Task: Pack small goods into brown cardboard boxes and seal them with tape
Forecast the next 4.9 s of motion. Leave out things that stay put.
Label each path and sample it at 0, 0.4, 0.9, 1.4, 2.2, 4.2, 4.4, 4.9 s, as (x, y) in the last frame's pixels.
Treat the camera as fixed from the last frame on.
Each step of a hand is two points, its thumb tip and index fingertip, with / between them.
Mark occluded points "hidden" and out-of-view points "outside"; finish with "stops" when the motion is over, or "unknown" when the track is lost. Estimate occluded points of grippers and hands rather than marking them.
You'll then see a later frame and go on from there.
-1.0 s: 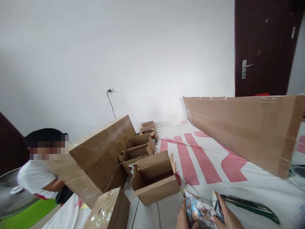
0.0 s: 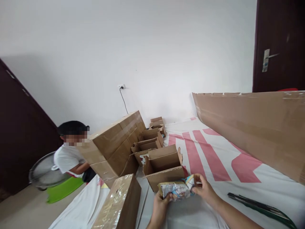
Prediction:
colorful snack packet: (177, 189) (170, 188) (173, 185) (173, 185) (164, 188) (147, 170) stops
open empty cardboard box: (163, 167) (163, 167) (165, 162) (147, 166) (145, 153) stops
small taped cardboard box: (119, 204) (119, 204) (119, 204) (119, 204) (119, 204) (119, 204) (119, 204) (148, 210)
left hand: (172, 194)/(170, 192) (163, 192)/(156, 188) (165, 170)/(165, 160) (141, 171)/(147, 163) (165, 195)/(172, 177) (154, 185)/(151, 174) (136, 194)/(132, 185) outside/(129, 203)
right hand: (194, 190)/(193, 180) (194, 194)/(190, 184) (194, 193)/(191, 188) (194, 194)/(191, 191) (194, 194)/(192, 192) (192, 194)/(192, 196) (193, 195)/(193, 197) outside/(183, 213)

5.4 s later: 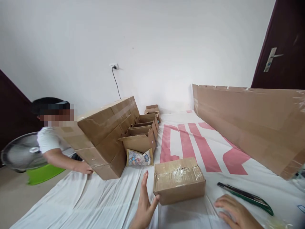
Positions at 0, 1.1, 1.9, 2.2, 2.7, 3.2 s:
small taped cardboard box: (179, 181) (183, 180) (182, 182) (184, 182) (189, 184) (193, 187)
green utility knife: (246, 197) (227, 173) (180, 163) (194, 162) (227, 171) (222, 168)
left hand: (155, 192)/(147, 174) (158, 178)/(160, 182) (157, 178)/(161, 179) (159, 178)/(163, 178) (164, 177)/(167, 178) (168, 191)/(172, 190)
right hand: (220, 213)/(214, 210) (224, 173)/(220, 166) (169, 172)/(162, 173) (181, 170)/(175, 172) (213, 172)/(201, 175) (214, 165)/(204, 160)

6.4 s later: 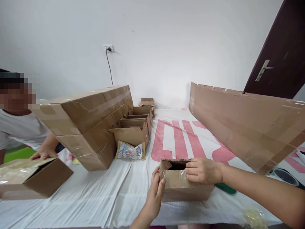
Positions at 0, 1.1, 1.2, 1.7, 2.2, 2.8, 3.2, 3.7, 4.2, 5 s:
small taped cardboard box: (186, 181) (187, 182) (186, 182) (188, 181) (190, 184) (191, 186) (190, 188) (193, 190) (193, 190) (189, 185)
strip of clear tape: hidden hidden hidden hidden hidden hidden hidden (199, 164) (190, 165) (206, 160)
left hand: (163, 178)/(168, 174) (164, 178)/(168, 171) (164, 178)/(168, 171) (165, 178)/(169, 170) (167, 178)/(171, 169) (167, 192)/(173, 190) (175, 201)/(180, 203) (171, 207)/(181, 186) (171, 207)/(181, 186) (176, 200)/(180, 180)
right hand: (189, 177)/(190, 179) (188, 179)/(187, 181) (188, 179)/(186, 180) (191, 182)/(188, 189) (186, 173)/(186, 177) (218, 149)/(214, 151) (212, 179)/(202, 183) (200, 162)/(199, 161) (194, 171)/(191, 165) (208, 161)/(208, 159)

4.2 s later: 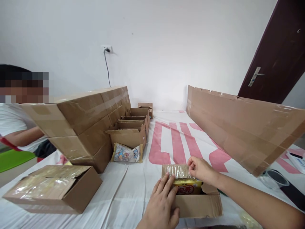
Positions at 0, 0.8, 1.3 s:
small taped cardboard box: (191, 192) (187, 187) (185, 185)
strip of clear tape: (188, 167) (204, 162) (249, 215)
left hand: (169, 211)/(179, 189) (174, 203)/(178, 183) (175, 197)/(180, 180)
right hand: (192, 173)/(189, 168) (206, 163)/(206, 161) (250, 211)/(250, 210)

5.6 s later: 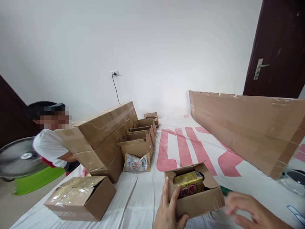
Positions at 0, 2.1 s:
small taped cardboard box: (194, 191) (136, 153)
yellow snack carton: (189, 184) (191, 154)
left hand: (179, 214)/(178, 187) (187, 164)/(176, 151)
right hand: (221, 209)/(217, 211) (202, 162)/(201, 154)

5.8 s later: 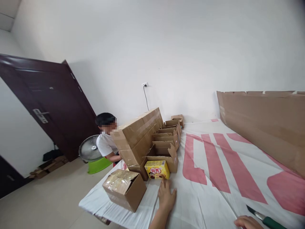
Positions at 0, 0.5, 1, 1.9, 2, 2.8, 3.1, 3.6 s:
green utility knife: (268, 220) (268, 220) (268, 220) outside outside (206, 187) (214, 193) (268, 209)
small taped cardboard box: (124, 189) (130, 190) (156, 198) (221, 212) (223, 212) (222, 217) (222, 214) (222, 212)
left hand: (172, 190)/(169, 181) (121, 180)/(117, 177) (139, 194)/(134, 199) (190, 213)/(188, 197) (192, 208)/(193, 196) (191, 207)/(188, 187) (191, 207)/(190, 189) (192, 206)/(193, 191)

